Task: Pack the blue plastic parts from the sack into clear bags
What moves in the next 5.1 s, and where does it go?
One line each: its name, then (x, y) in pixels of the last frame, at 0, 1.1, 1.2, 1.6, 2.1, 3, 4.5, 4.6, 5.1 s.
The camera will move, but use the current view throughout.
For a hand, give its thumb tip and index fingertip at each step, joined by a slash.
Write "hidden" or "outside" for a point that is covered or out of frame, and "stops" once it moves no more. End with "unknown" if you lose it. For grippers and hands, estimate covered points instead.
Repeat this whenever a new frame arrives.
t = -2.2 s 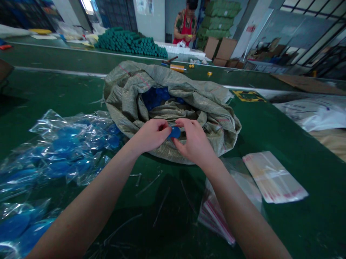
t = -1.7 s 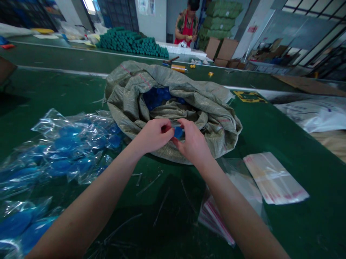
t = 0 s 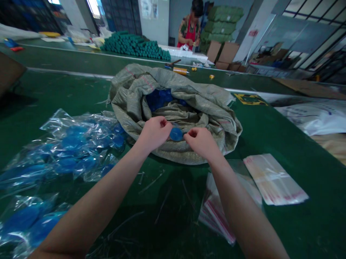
blue plastic disc: (176, 134) (171, 148) (168, 153) (166, 154) (165, 151) (169, 151) (170, 161) (169, 167) (169, 164)
clear plastic bag: (177, 134) (174, 143) (170, 147) (167, 149) (165, 144) (170, 149) (171, 155) (170, 160) (170, 162)
left hand: (170, 125)/(170, 130) (175, 125)/(170, 132) (175, 131)/(170, 137) (172, 139)/(163, 138) (166, 128)/(162, 132) (164, 156)/(161, 149) (170, 170)/(166, 166) (170, 172)/(168, 161) (174, 176)/(168, 159)
right hand: (185, 136)/(187, 142) (183, 137)/(188, 147) (180, 141)/(187, 150) (171, 143)/(174, 138) (171, 147)/(171, 145) (179, 147)/(180, 147) (176, 158)/(179, 151) (174, 164)/(178, 155) (181, 148)/(181, 149)

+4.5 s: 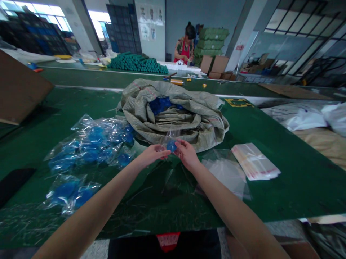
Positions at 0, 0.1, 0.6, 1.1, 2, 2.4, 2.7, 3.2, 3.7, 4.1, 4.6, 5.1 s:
blue plastic disc: (171, 147) (171, 151) (170, 151) (170, 154) (170, 153) (172, 153) (173, 151) stops
clear plastic bag: (171, 142) (171, 145) (171, 149) (171, 151) (171, 151) (173, 151) (174, 148) stops
left hand: (171, 151)/(169, 151) (172, 153)/(169, 147) (175, 158)/(170, 148) (180, 138)/(181, 139) (181, 140)/(178, 140) (179, 136)/(179, 138) (156, 121)/(156, 123) (142, 148)/(140, 140) (157, 137)/(158, 140) (174, 138)/(172, 138) (171, 138)/(170, 137) (170, 139)/(171, 136)
right hand: (175, 143)/(178, 141) (174, 147)/(177, 143) (179, 138)/(179, 140) (179, 139)/(178, 139) (182, 141)/(178, 143) (182, 141)/(179, 143) (184, 139)/(182, 142) (185, 138)/(184, 139) (185, 138)/(184, 139) (186, 137)/(185, 138) (182, 139)/(183, 139) (183, 141)/(181, 140)

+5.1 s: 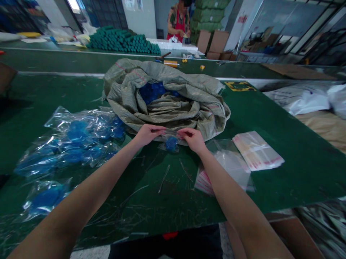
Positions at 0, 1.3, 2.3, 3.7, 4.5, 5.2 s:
left hand: (165, 132)/(166, 128) (167, 143)/(166, 131) (164, 144)/(165, 144) (164, 135)/(163, 135) (161, 139)/(164, 140) (158, 142)/(163, 143)
right hand: (180, 134)/(178, 132) (177, 142)/(175, 143) (178, 145)/(175, 147) (178, 139)/(179, 137) (181, 139)/(179, 141) (180, 140)/(178, 144)

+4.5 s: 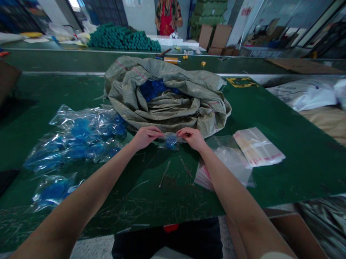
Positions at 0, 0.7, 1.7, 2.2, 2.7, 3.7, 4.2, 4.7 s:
blue plastic disc: (171, 142) (171, 142) (170, 142) (169, 143) (170, 134) (101, 172) stops
clear plastic bag: (171, 141) (171, 142) (169, 142) (169, 142) (169, 134) (101, 172) stops
left hand: (161, 135)/(164, 136) (158, 139)/(164, 139) (166, 142)/(162, 136) (166, 144)/(163, 138) (166, 142)/(168, 142) (100, 166)/(86, 158) (208, 164)/(209, 161) (188, 119)/(189, 120)
right hand: (181, 136)/(179, 138) (180, 137)/(178, 141) (175, 143)/(175, 141) (176, 143)/(175, 138) (173, 125)/(173, 130) (192, 105)/(188, 112) (218, 91)/(209, 105) (203, 129)/(204, 134)

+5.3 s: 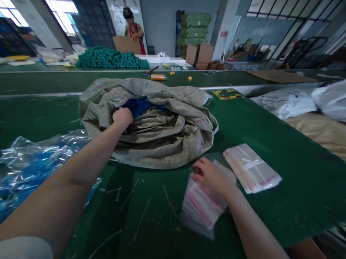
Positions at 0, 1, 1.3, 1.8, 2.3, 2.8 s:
blue plastic disc: hidden (142, 157) (146, 156) (161, 196) (158, 226) (163, 229)
left hand: (137, 116)/(129, 114) (144, 163)/(147, 153) (150, 157)/(151, 157) (132, 178)/(148, 168) (153, 239)/(155, 210) (142, 222)/(143, 227)
right hand: (194, 175)/(193, 169) (187, 158)/(187, 155) (180, 153)/(179, 153) (195, 179)/(194, 177) (164, 236)/(159, 210) (161, 241)/(156, 219)

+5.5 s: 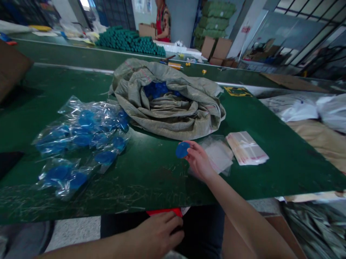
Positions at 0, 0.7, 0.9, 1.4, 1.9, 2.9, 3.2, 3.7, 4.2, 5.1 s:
blue plastic disc: (183, 150) (176, 135) (174, 137) (166, 142) (162, 148) stops
clear plastic bag: hidden (215, 150) (223, 145) (178, 128) (163, 132) (178, 133) (177, 133) (175, 132) (162, 111) (158, 107)
right hand: (187, 147)/(184, 143) (218, 145)/(218, 148) (228, 142)/(226, 146) (186, 126)/(187, 129) (175, 135)/(173, 136) (181, 130)/(179, 134) (177, 131)/(178, 133) (178, 131)/(179, 133) (169, 117)/(163, 110) (162, 113)/(168, 109)

